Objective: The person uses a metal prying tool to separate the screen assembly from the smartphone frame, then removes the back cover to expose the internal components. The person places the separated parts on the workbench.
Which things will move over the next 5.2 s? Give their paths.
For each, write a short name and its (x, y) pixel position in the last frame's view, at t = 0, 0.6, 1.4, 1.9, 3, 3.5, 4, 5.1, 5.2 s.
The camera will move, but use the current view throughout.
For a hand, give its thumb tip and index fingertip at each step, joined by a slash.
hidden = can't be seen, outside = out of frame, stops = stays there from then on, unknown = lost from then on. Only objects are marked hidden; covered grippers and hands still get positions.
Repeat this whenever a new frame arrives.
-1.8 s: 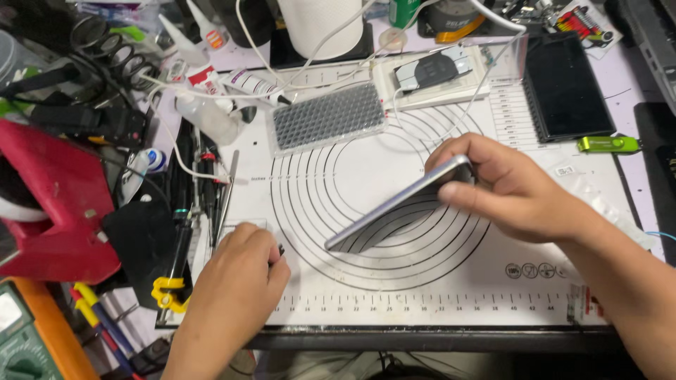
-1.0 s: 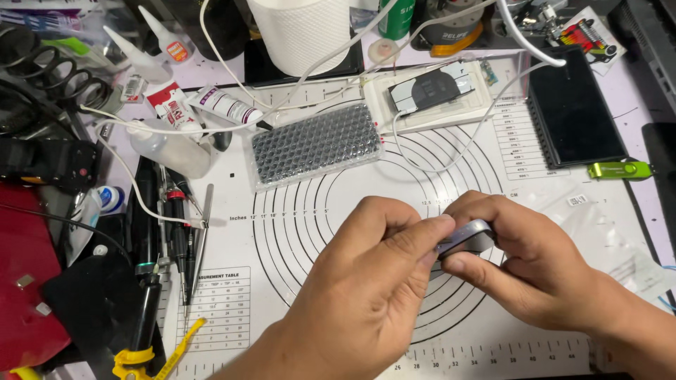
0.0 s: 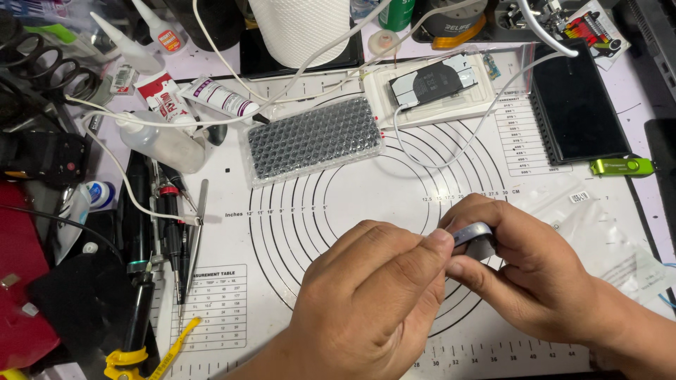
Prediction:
lavender smartphone: (459, 243) (428, 264) (444, 259) hidden (402, 288) (403, 284) (398, 281) (418, 281) (420, 281)
SIM card tray: hidden hidden hidden hidden (433, 226) (392, 206) (338, 203) stops
razor blade: hidden hidden hidden hidden (408, 198) (357, 181) hidden (411, 245) (413, 245)
left hand: (456, 267)/(451, 233) (463, 291)/(462, 262) (439, 253)/(455, 235) (458, 271)/(453, 271) (417, 224)/(432, 215) (368, 206)/(382, 195) (333, 204)/(317, 188) (406, 266)/(410, 257) (406, 267)/(411, 258)
right hand: (449, 273)/(447, 246) (450, 276)/(446, 246) (446, 282)/(442, 241) (449, 282)/(444, 261) (440, 276)/(438, 259) (434, 268)/(430, 249) (428, 265)/(433, 225) (429, 285)/(421, 258) (430, 285)/(421, 258)

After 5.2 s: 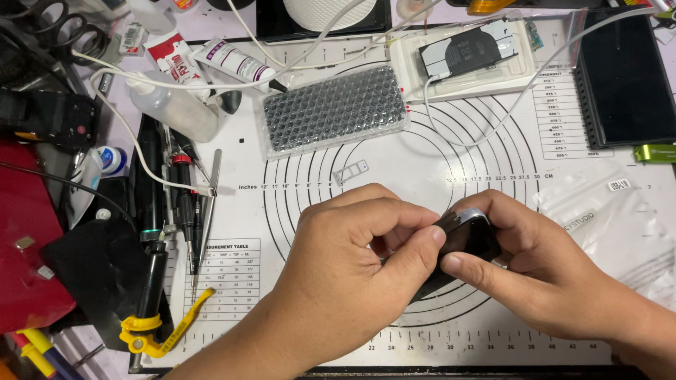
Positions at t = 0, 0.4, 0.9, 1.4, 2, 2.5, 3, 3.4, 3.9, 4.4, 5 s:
lavender smartphone: (444, 259) (445, 256) (453, 263) (480, 235) (441, 270) (438, 278) (440, 296) (432, 279) (414, 307) (402, 283) (400, 264)
razor blade: (446, 218) (447, 220) (456, 226) hidden hidden hidden hidden hidden hidden (375, 291) (349, 267)
left hand: (438, 241)/(442, 233) (437, 237)/(436, 229) (446, 254)/(446, 233) (466, 266)/(448, 245) (442, 249)/(441, 243) (414, 291)/(414, 264) (412, 349)/(420, 302) (410, 321)/(409, 282) (382, 356)/(384, 315) (356, 327)/(354, 296) (332, 300)/(336, 267)
right hand: (454, 263)/(446, 236) (452, 264)/(443, 237) (453, 270)/(440, 231) (467, 260)/(456, 232) (456, 268)/(449, 237) (441, 280)/(432, 255) (445, 321)/(437, 282) (445, 298)/(436, 255) (447, 318)/(446, 279) (451, 287)/(444, 247) (455, 259)/(452, 228)

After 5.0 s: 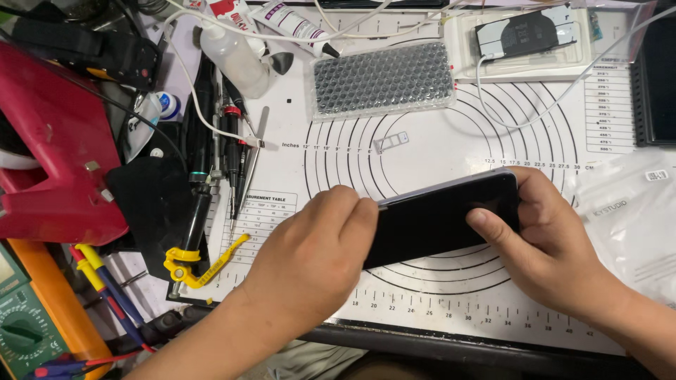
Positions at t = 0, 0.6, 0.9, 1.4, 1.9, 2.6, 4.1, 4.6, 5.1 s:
lavender smartphone: (423, 224) (433, 217) (439, 212) (476, 232) (461, 250) (459, 252) (496, 260) (503, 262) (475, 196)
razor blade: (381, 207) (373, 209) (368, 210) (360, 211) (401, 235) (419, 241) (341, 221) (336, 219) (336, 219)
left hand: (362, 236)/(371, 205) (365, 221)/(370, 202) (359, 223)/(363, 201) (364, 225)/(364, 217) (396, 249)/(405, 236) (416, 253)/(413, 242) (344, 239)/(337, 226) (303, 74)/(300, 73) (311, 51)/(308, 47)
right hand: (478, 223)/(478, 195) (486, 220)/(489, 186) (491, 217)/(495, 184) (529, 252)/(540, 221) (452, 274)/(489, 254) (449, 277)/(489, 249) (468, 265)/(512, 257) (466, 264)/(509, 247) (447, 203)/(453, 195)

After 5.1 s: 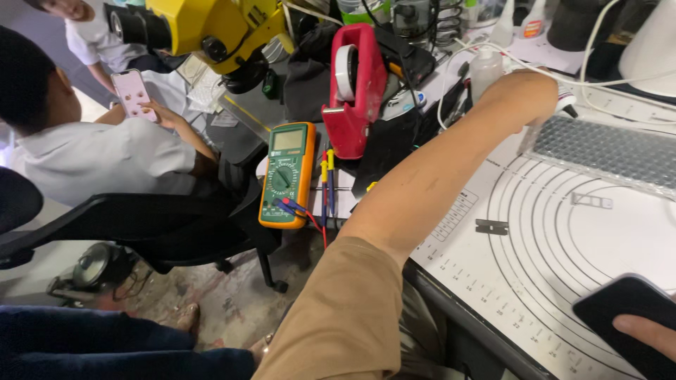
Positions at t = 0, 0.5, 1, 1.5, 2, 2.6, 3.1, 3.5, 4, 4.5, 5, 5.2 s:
lavender smartphone: (639, 327) (670, 361) (628, 329) (624, 325) (623, 326) (622, 339) (625, 337) (611, 329) (613, 333) (615, 337) (645, 352) (644, 350)
metal prying pick: hidden hidden (610, 249) (635, 261) (636, 272) (644, 304) (625, 308) (637, 289) (632, 307) hidden hidden hidden
left hand: (535, 104)/(533, 101) (513, 165)/(502, 166) (589, 274)/(594, 264) (597, 280)/(603, 271) (602, 287)/(604, 279) (607, 313)/(610, 295) (603, 299)/(603, 296) (606, 300)/(605, 284) (607, 311)/(621, 287) (591, 294)/(601, 289) (613, 306)/(606, 292) (608, 305)/(600, 285)
right hand: (594, 312)/(606, 311) (634, 359)/outside (606, 347)/(665, 348) (602, 340)/(662, 346) (602, 344)/(670, 354) (603, 361)/(671, 363) (608, 363)/outside (608, 357)/(665, 358) (593, 351)/(658, 358) (590, 357)/(658, 348) (598, 366)/(659, 353) (597, 362)/(659, 348)

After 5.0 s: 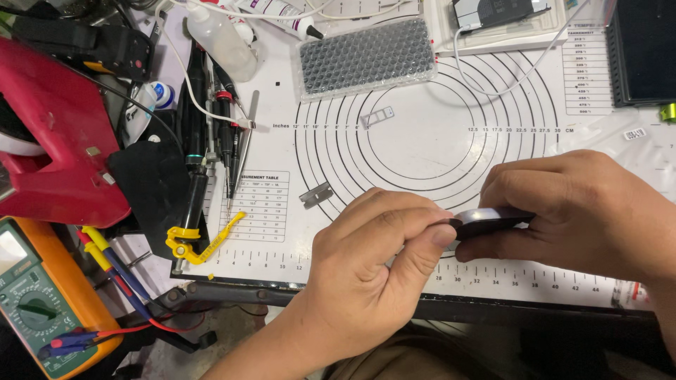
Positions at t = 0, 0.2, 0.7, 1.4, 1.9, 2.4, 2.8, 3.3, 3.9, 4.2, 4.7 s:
lavender smartphone: (488, 221) (487, 220) (479, 215) (466, 211) (453, 220) (450, 206) (449, 203) (450, 202) (449, 199) (443, 203) (461, 215)
metal prying pick: hidden hidden hidden (415, 290) (406, 233) (398, 186) (411, 181) (423, 181) (423, 173) (424, 170) (441, 187)
left hand: (455, 233)/(444, 221) (451, 233)/(437, 219) (450, 219)/(433, 208) (412, 274)/(411, 265) (417, 226)/(411, 201) (393, 194)/(392, 179) (409, 190)/(408, 175) (405, 193)/(414, 176) (403, 183)/(417, 176) (417, 184)/(413, 177) (414, 203)/(415, 185)
right hand: (469, 255)/(495, 215) (467, 252)/(494, 211) (464, 244)/(496, 210) (457, 253)/(468, 232) (449, 247)/(474, 217) (448, 234)/(490, 215) (450, 231)/(495, 215) (444, 231)/(485, 207) (444, 225)/(489, 206) (440, 230)/(484, 213) (482, 251)/(512, 231)

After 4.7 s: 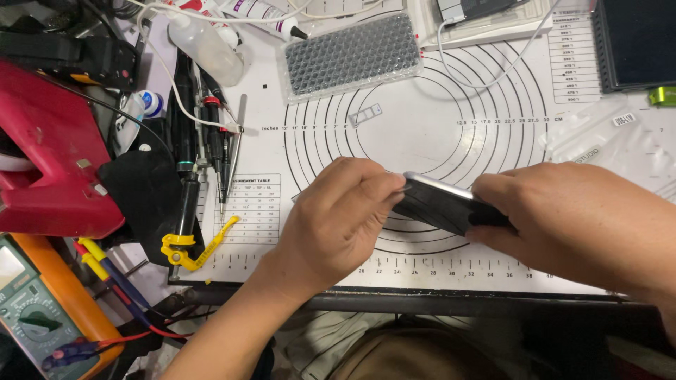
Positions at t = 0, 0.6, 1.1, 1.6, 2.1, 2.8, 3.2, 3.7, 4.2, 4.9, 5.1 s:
lavender smartphone: (452, 208) (477, 218) (476, 219) (448, 203) (446, 218) (465, 208) (474, 195) (487, 189) (480, 187) (526, 176) (563, 192)
metal prying pick: (427, 182) (451, 203) (433, 207) (414, 211) (395, 216) (418, 196) (427, 195) (441, 193) (420, 198) (498, 180) (549, 203)
left hand: (401, 199)/(400, 181) (429, 210)/(444, 191) (440, 212)/(451, 200) (431, 206)/(447, 187) (395, 223)/(392, 203) (415, 206)/(409, 191) (435, 186)/(422, 166) (449, 196)/(440, 177) (426, 212)/(422, 183) (469, 214)/(467, 181) (510, 214)/(516, 187)
right hand: (474, 243)/(503, 222) (484, 252)/(525, 225) (482, 249)/(518, 221) (444, 234)/(456, 209) (443, 248)/(455, 214) (458, 235)/(462, 217) (450, 216)/(491, 201) (466, 223)/(481, 197) (468, 219)/(476, 197) (573, 160)/(531, 143) (614, 168)/(559, 156)

